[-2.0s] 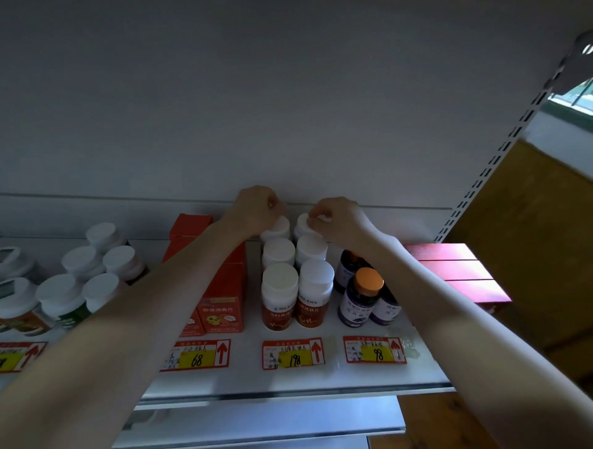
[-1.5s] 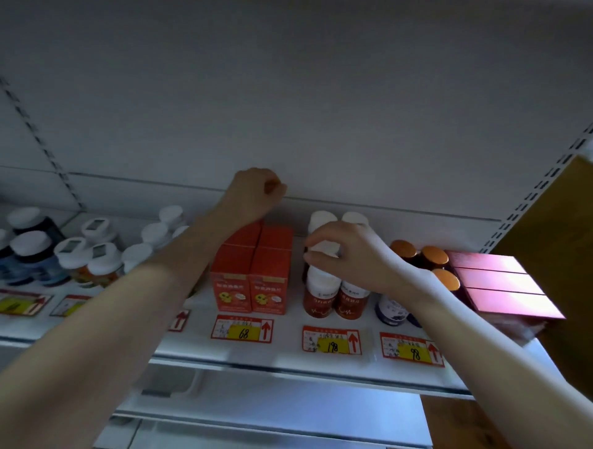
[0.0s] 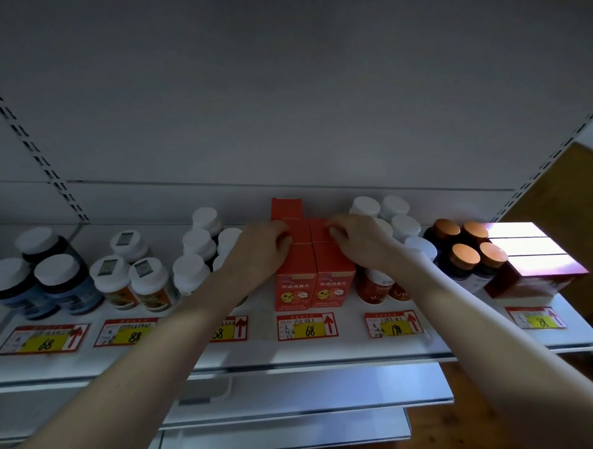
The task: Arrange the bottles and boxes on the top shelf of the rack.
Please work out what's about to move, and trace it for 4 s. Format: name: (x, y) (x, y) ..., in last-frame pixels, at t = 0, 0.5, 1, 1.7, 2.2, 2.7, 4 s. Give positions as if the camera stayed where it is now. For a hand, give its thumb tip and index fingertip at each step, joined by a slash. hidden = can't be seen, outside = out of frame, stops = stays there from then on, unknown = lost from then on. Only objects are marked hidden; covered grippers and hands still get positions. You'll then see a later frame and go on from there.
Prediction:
green-label bottle: (192, 276) (192, 276) (192, 276) (192, 276) (192, 276) (192, 276) (201, 288)
left hand: (289, 229)/(289, 229) (273, 203)/(268, 218) (284, 205)/(278, 212) (284, 206)/(276, 212) (280, 204)/(272, 218) (246, 172)/(239, 182) (206, 274)/(209, 254)
right hand: (330, 224)/(324, 226) (308, 200)/(307, 209) (315, 205)/(312, 215) (306, 208)/(303, 218) (304, 209)/(302, 215) (277, 241)/(274, 241) (224, 276)/(227, 247)

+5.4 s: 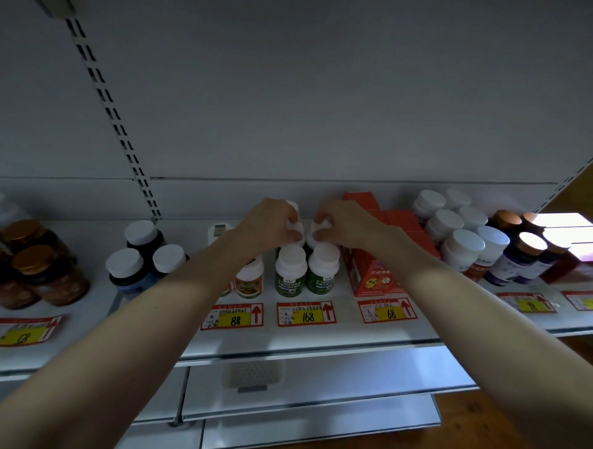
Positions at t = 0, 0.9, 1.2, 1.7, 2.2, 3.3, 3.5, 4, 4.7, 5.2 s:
white bottle with orange label: (219, 270) (219, 270) (219, 270) (219, 270) (210, 274) (205, 276) stops
white bottle with orange label: (248, 278) (248, 278) (248, 278) (248, 278) (245, 272) (244, 271) (246, 271) (231, 273) stops
dark bottle with blue label: (170, 261) (170, 261) (170, 261) (170, 261) (170, 261) (170, 261) (170, 261) (170, 261) (162, 274) (158, 276)
left hand: (303, 232)/(296, 216) (298, 207)/(285, 201) (300, 198)/(287, 188) (227, 229)/(225, 210) (221, 260)/(223, 238) (238, 234)/(240, 219) (240, 235)/(241, 218) (233, 195)/(231, 190) (131, 267)/(140, 234) (135, 267)/(141, 246)
right hand: (312, 231)/(314, 215) (316, 230)/(321, 230) (309, 234)/(314, 240) (245, 245)/(248, 228) (240, 258)/(247, 252) (244, 258)/(244, 248) (252, 256)/(249, 255) (229, 262)/(231, 257) (155, 267)/(159, 235) (155, 266)/(160, 241)

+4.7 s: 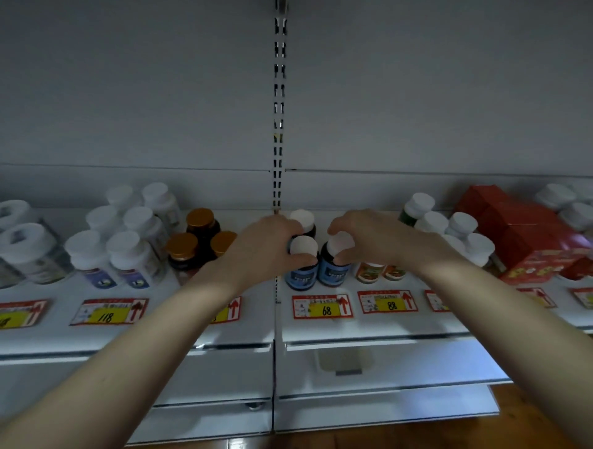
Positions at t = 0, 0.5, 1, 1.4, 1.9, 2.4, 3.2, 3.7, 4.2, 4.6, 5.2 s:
amber bottle with orange cap: (185, 256) (185, 256) (185, 256) (185, 256) (185, 256) (185, 256) (188, 267) (188, 265) (188, 265) (188, 265) (196, 263)
amber bottle with orange cap: (223, 245) (223, 245) (223, 245) (223, 245) (223, 245) (223, 245) (222, 263) stops
left hand: (317, 253)/(309, 223) (316, 253)/(307, 234) (316, 216)/(307, 205) (316, 218)/(307, 205) (311, 201)/(300, 192) (219, 182)/(209, 195) (192, 253)/(196, 251) (192, 253)/(192, 246) (208, 221)/(211, 210) (207, 221)/(211, 208) (193, 258)/(192, 242)
right hand: (332, 254)/(322, 224) (330, 253)/(322, 230) (337, 251)/(324, 229) (338, 250)/(324, 228) (334, 246)/(323, 227) (245, 255)/(235, 238) (217, 254)/(217, 235) (215, 257)/(216, 229) (226, 258)/(219, 233) stops

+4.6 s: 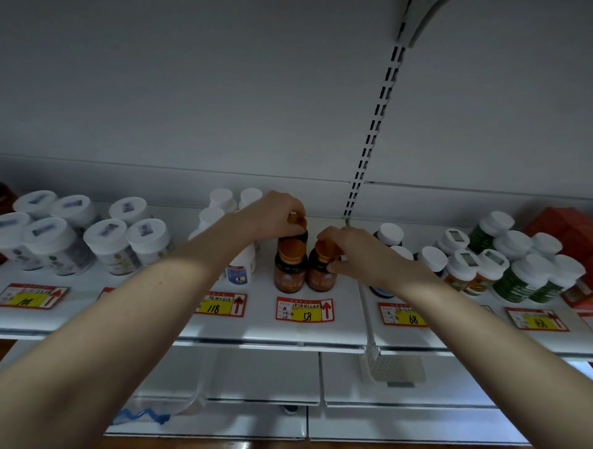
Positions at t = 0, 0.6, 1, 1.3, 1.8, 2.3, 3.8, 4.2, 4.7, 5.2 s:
amber bottle with orange cap: (322, 266) (322, 266) (321, 266) (308, 265) stops
left hand: (305, 226)/(303, 214) (296, 260)/(294, 245) (300, 238)/(298, 220) (237, 183)/(235, 181) (206, 247)/(206, 229) (203, 218)/(204, 209) (225, 196)/(226, 192) (217, 170)/(217, 178) (144, 162)/(146, 159) (111, 238)/(88, 229)
right hand: (325, 262)/(315, 237) (325, 262)/(316, 237) (323, 259)/(313, 227) (272, 242)/(268, 232) (223, 248)/(232, 225) (230, 226)/(238, 211) (236, 198)/(247, 195) (242, 190)/(248, 187) (147, 237)/(147, 219) (131, 246)/(142, 226)

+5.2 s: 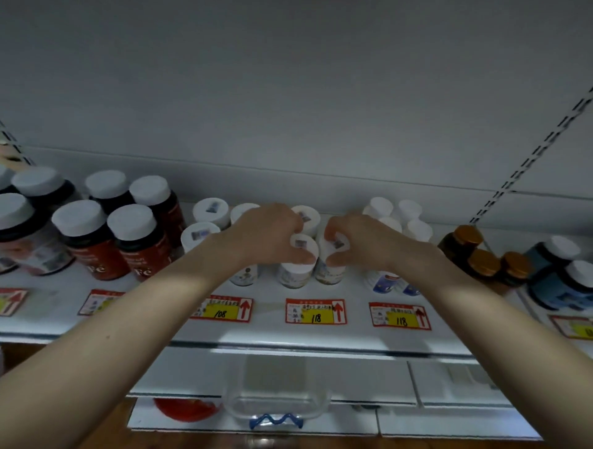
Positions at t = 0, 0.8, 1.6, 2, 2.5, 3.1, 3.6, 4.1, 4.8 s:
white jar with yellowish label: (330, 258) (331, 261) (333, 261) (332, 261) (341, 252) stops
white jar with barcode lid: (199, 238) (199, 238) (199, 238) (199, 238) (199, 238) (205, 254) (206, 256) (204, 262) (204, 262)
white jar with barcode lid: (244, 272) (244, 272) (244, 272) (244, 272) (244, 272) (239, 257) (241, 256) (241, 264) (241, 264)
left hand: (314, 252)/(289, 242) (307, 255)/(306, 238) (327, 208)/(319, 191) (323, 217)/(318, 203) (231, 177)/(222, 184) (209, 241)/(209, 231) (210, 249)/(201, 244) (227, 208)/(218, 202) (151, 137)/(163, 141)
right hand: (325, 259)/(325, 237) (324, 259)/(325, 239) (335, 252)/(330, 243) (336, 256)/(329, 247) (255, 256)/(252, 247) (236, 255)/(229, 231) (237, 254)/(230, 233) (236, 211)/(246, 197) (177, 237)/(179, 233)

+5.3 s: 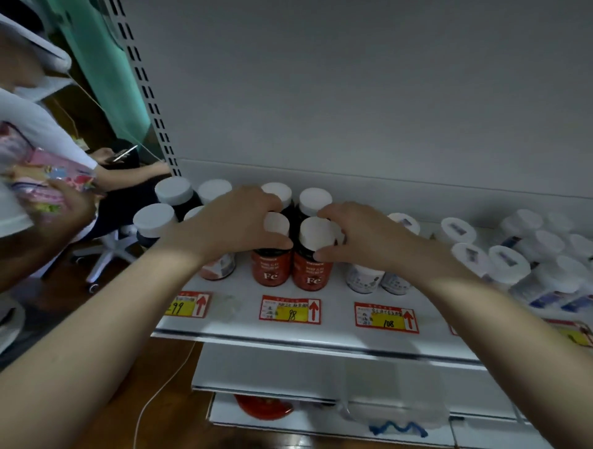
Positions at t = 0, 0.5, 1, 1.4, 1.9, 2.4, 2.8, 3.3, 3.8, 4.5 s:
dark bottle with pink label: (156, 225) (156, 225) (156, 225) (156, 225) (156, 225) (156, 225) (153, 242) (163, 242) stops
dark bottle with pink label: (213, 256) (213, 256) (213, 256) (213, 256) (213, 256) (213, 256) (208, 242) stops
left hand: (295, 238)/(281, 214) (283, 235)/(272, 230) (290, 236)/(279, 217) (288, 196)/(285, 179) (288, 183)/(282, 172) (228, 167)/(232, 165) (171, 213)/(179, 193) (178, 232)/(176, 204) (179, 234)/(180, 205) (179, 229)/(182, 200)
right hand: (311, 252)/(311, 212) (306, 254)/(303, 215) (303, 250)/(304, 209) (302, 199)/(310, 183) (305, 199)/(311, 185) (234, 198)/(236, 197) (196, 220)/(209, 203) (191, 228)/(206, 209) stops

